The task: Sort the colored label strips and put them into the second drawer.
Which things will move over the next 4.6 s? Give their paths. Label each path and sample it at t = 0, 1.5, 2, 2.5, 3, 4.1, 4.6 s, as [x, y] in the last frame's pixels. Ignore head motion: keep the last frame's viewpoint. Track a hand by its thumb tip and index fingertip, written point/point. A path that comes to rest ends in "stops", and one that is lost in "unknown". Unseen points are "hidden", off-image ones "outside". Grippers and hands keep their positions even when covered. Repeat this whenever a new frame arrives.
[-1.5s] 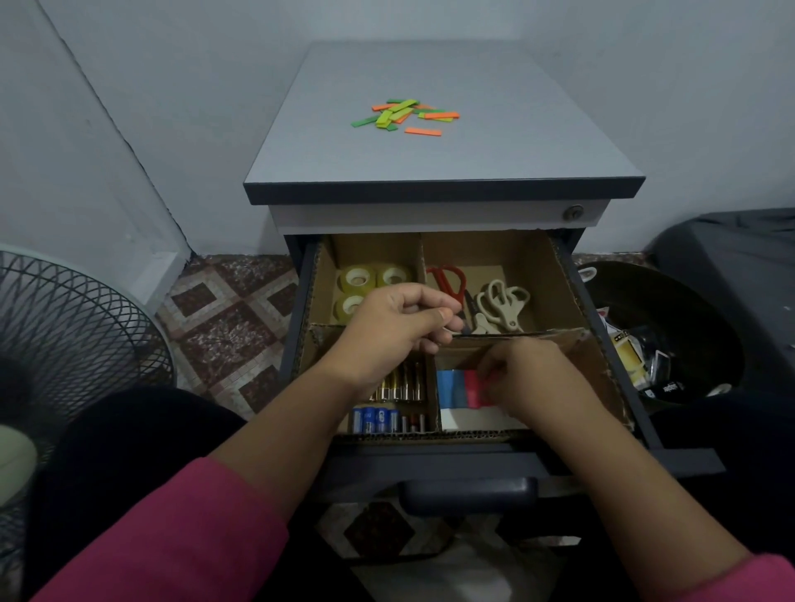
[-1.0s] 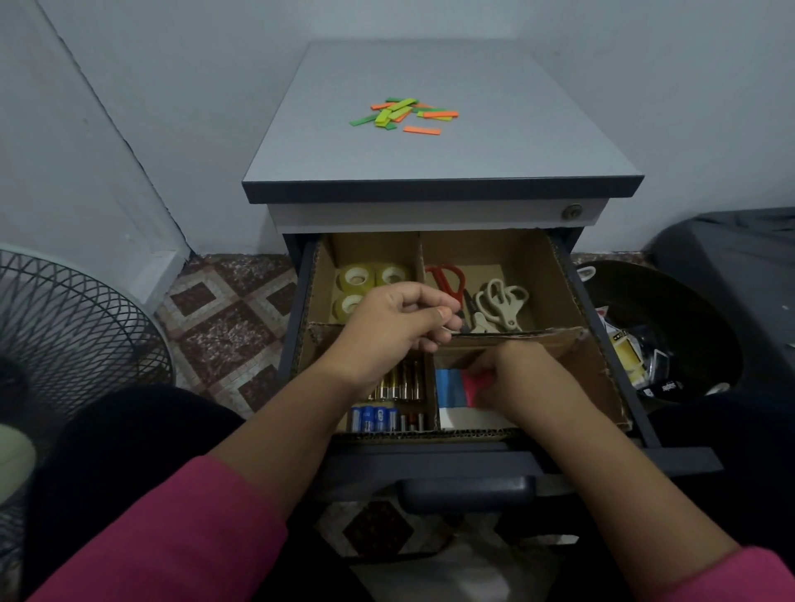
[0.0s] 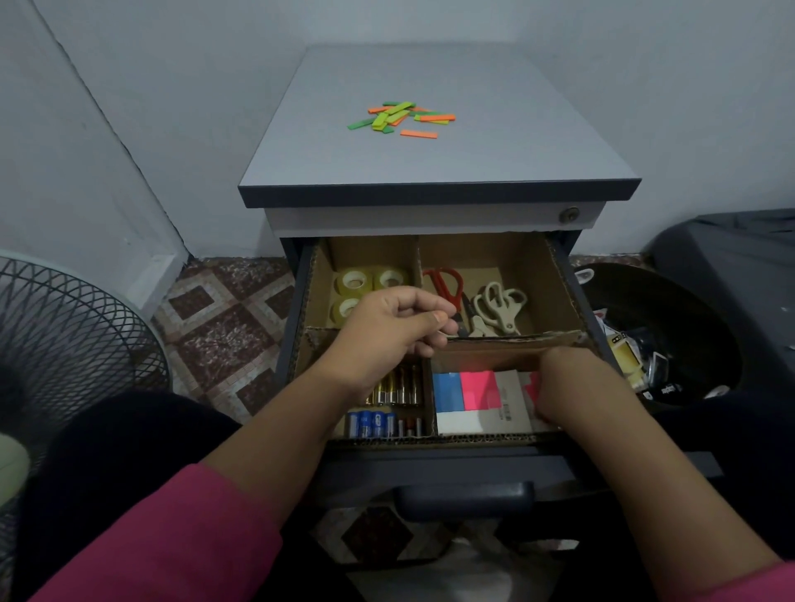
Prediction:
pink label strip: [532, 387] [511, 380] [484, 384] [485, 385] stops
pink label strip: hidden [501, 425] [501, 425] [501, 425] [501, 425] [498, 423] [500, 393]
right hand: [539, 379]/[543, 382] [527, 378]/[523, 392] [484, 393]/[486, 399] [486, 384]/[460, 370] [482, 389]/[462, 372] [514, 418]/[506, 420] [504, 394]/[502, 398]

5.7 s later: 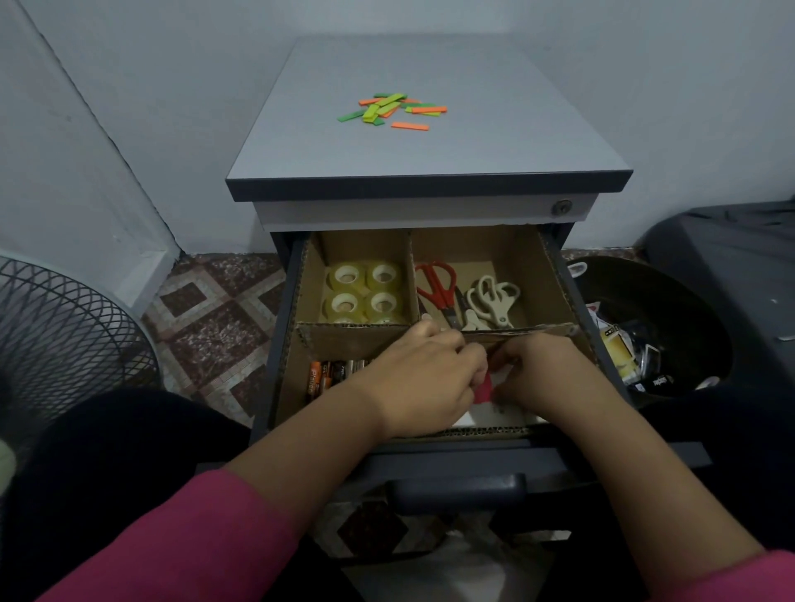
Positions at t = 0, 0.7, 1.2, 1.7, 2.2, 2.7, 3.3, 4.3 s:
left hand: [478, 370]/[485, 365] [483, 371]/[487, 367] [476, 367]/[481, 367] [433, 311]/[450, 316] [437, 313]/[453, 322] [446, 328]/[466, 339] [464, 372]/[477, 378] [468, 372]/[477, 379]
right hand: [489, 392]/[481, 365] [495, 384]/[487, 382] [529, 371]/[517, 374] [536, 373]/[536, 383] [532, 379]/[532, 384] [502, 374]/[495, 384] [500, 406]/[475, 375] [490, 395]/[468, 368]

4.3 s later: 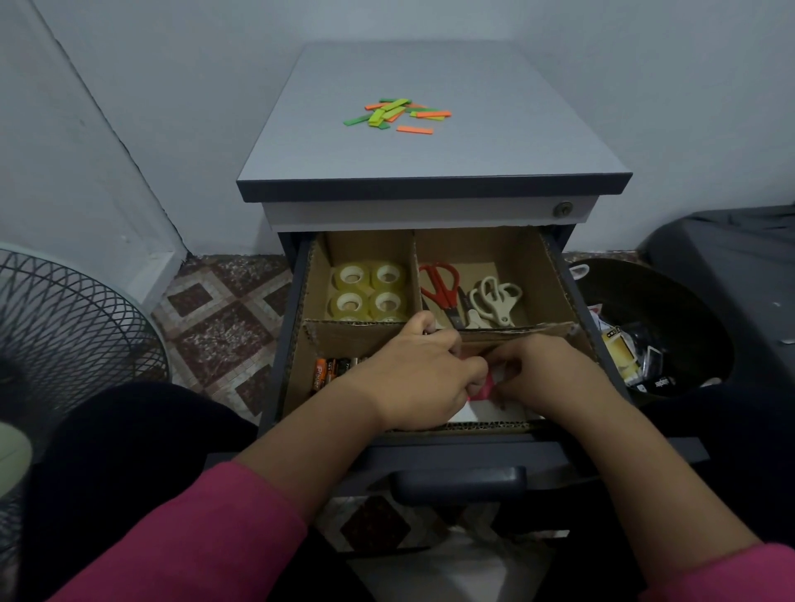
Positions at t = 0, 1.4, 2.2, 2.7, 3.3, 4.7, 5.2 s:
left hand: [470, 368]/[479, 376] [471, 352]/[467, 366] [464, 359]/[472, 358] [464, 356]/[474, 360] [423, 323]/[443, 335] [388, 134]/[395, 118] [390, 106]/[381, 113]
right hand: [492, 393]/[470, 366] [500, 371]/[483, 370] [466, 405]/[458, 401] [488, 382]/[473, 384] [504, 374]/[481, 371] [452, 130]/[442, 136] [447, 103]/[446, 110]

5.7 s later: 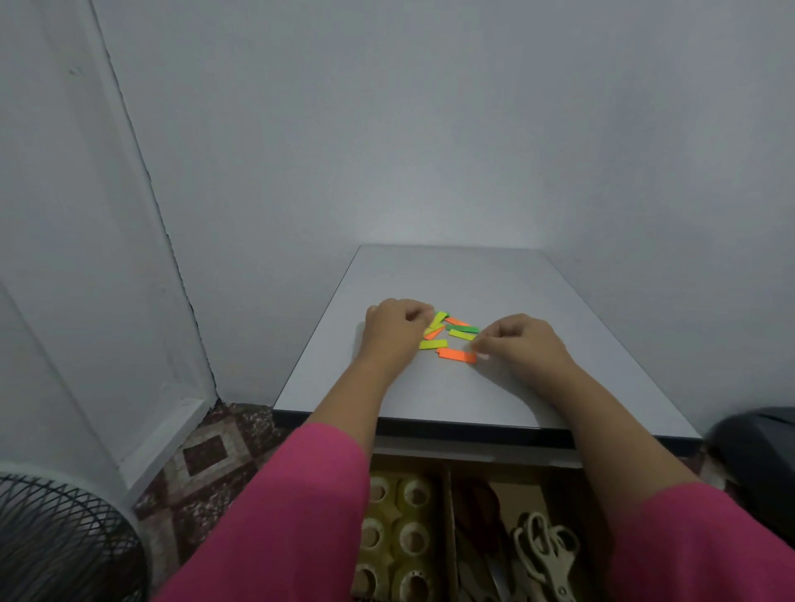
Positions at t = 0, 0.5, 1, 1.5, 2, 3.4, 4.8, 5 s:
bunch of orange label strips: [457, 355] [457, 356] [457, 356] [457, 359] [457, 360] [463, 353] outside outside
left hand: [431, 312]/[441, 315] [425, 309]/[417, 315] [435, 324]/[439, 327] [401, 327]/[417, 334] [424, 323]/[415, 328] [437, 347]/[443, 356] outside outside
right hand: [472, 344]/[474, 348] [459, 312]/[471, 318] [474, 300]/[477, 316] [463, 356]/[470, 364] [466, 339]/[464, 347] [472, 352]/[472, 345] outside outside

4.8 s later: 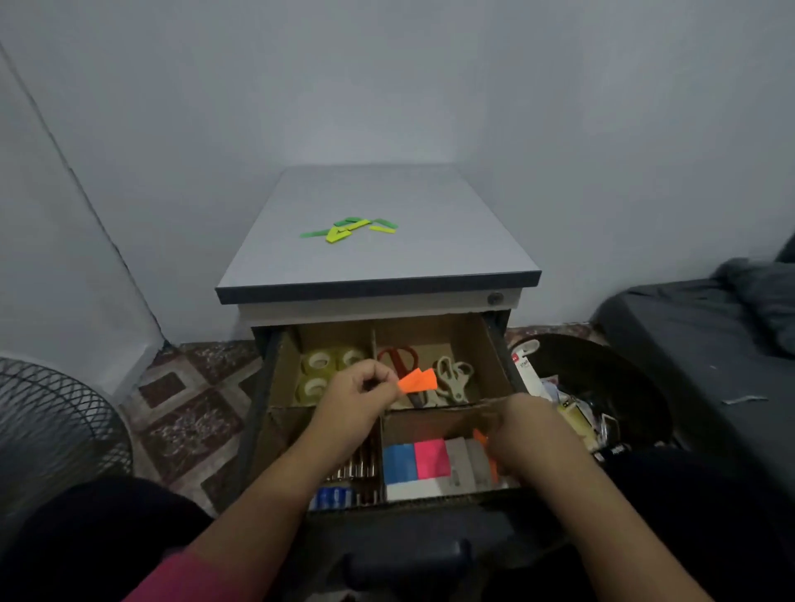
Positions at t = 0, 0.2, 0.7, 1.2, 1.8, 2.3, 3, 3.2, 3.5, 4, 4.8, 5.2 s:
bunch of orange label strips: [417, 381] [420, 386] [462, 442] [494, 474] [480, 467] [465, 451] [456, 455] [450, 455] [447, 454] stops
orange label strip: [487, 452] [489, 468] [497, 483] stops
left hand: [401, 386]/[402, 392] [398, 392]/[402, 396] [448, 431]/[451, 433] [481, 441]/[491, 442] [424, 415]/[441, 413] [415, 438]/[446, 435] [415, 449]/[457, 450] [417, 449]/[457, 449] [416, 450]/[457, 450] [416, 449]/[456, 449] [416, 450]/[458, 449] [418, 449]/[463, 447]
right hand: [494, 433]/[489, 439] [492, 434]/[491, 430] [521, 418]/[516, 423] [522, 420]/[510, 422] [482, 446]/[483, 447] [476, 449]/[463, 458] [468, 460]/[441, 443] [459, 462]/[437, 446] [456, 458]/[434, 446] [484, 450]/[486, 463] [477, 437]/[470, 447] [480, 446]/[466, 451]

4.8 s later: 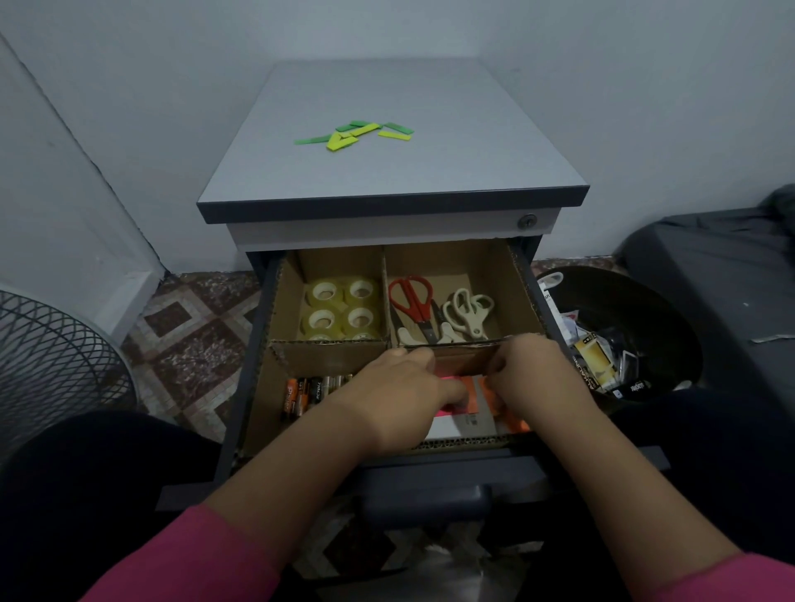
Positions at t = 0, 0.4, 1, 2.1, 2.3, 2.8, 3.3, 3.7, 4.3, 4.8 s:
orange label strip: [517, 423] [517, 423] [517, 423] [517, 423] [517, 423] [517, 423] [517, 423] [498, 402] [483, 420] [412, 432]
left hand: [432, 387]/[478, 387] [435, 386]/[484, 385] [441, 394]/[489, 393] [439, 391]/[486, 388] [437, 393]/[485, 388] [435, 393]/[486, 390] [438, 385]/[486, 387] [394, 310]/[423, 300] [397, 311]/[422, 301] [388, 311]/[414, 298]
right hand: [498, 374]/[489, 383] [501, 384]/[485, 388] [501, 376]/[502, 388] [492, 377]/[494, 381] [487, 382]/[494, 390] [487, 380]/[494, 389] [504, 382]/[509, 394] [507, 387]/[510, 400] [489, 395]/[484, 405] [420, 400]/[407, 400]

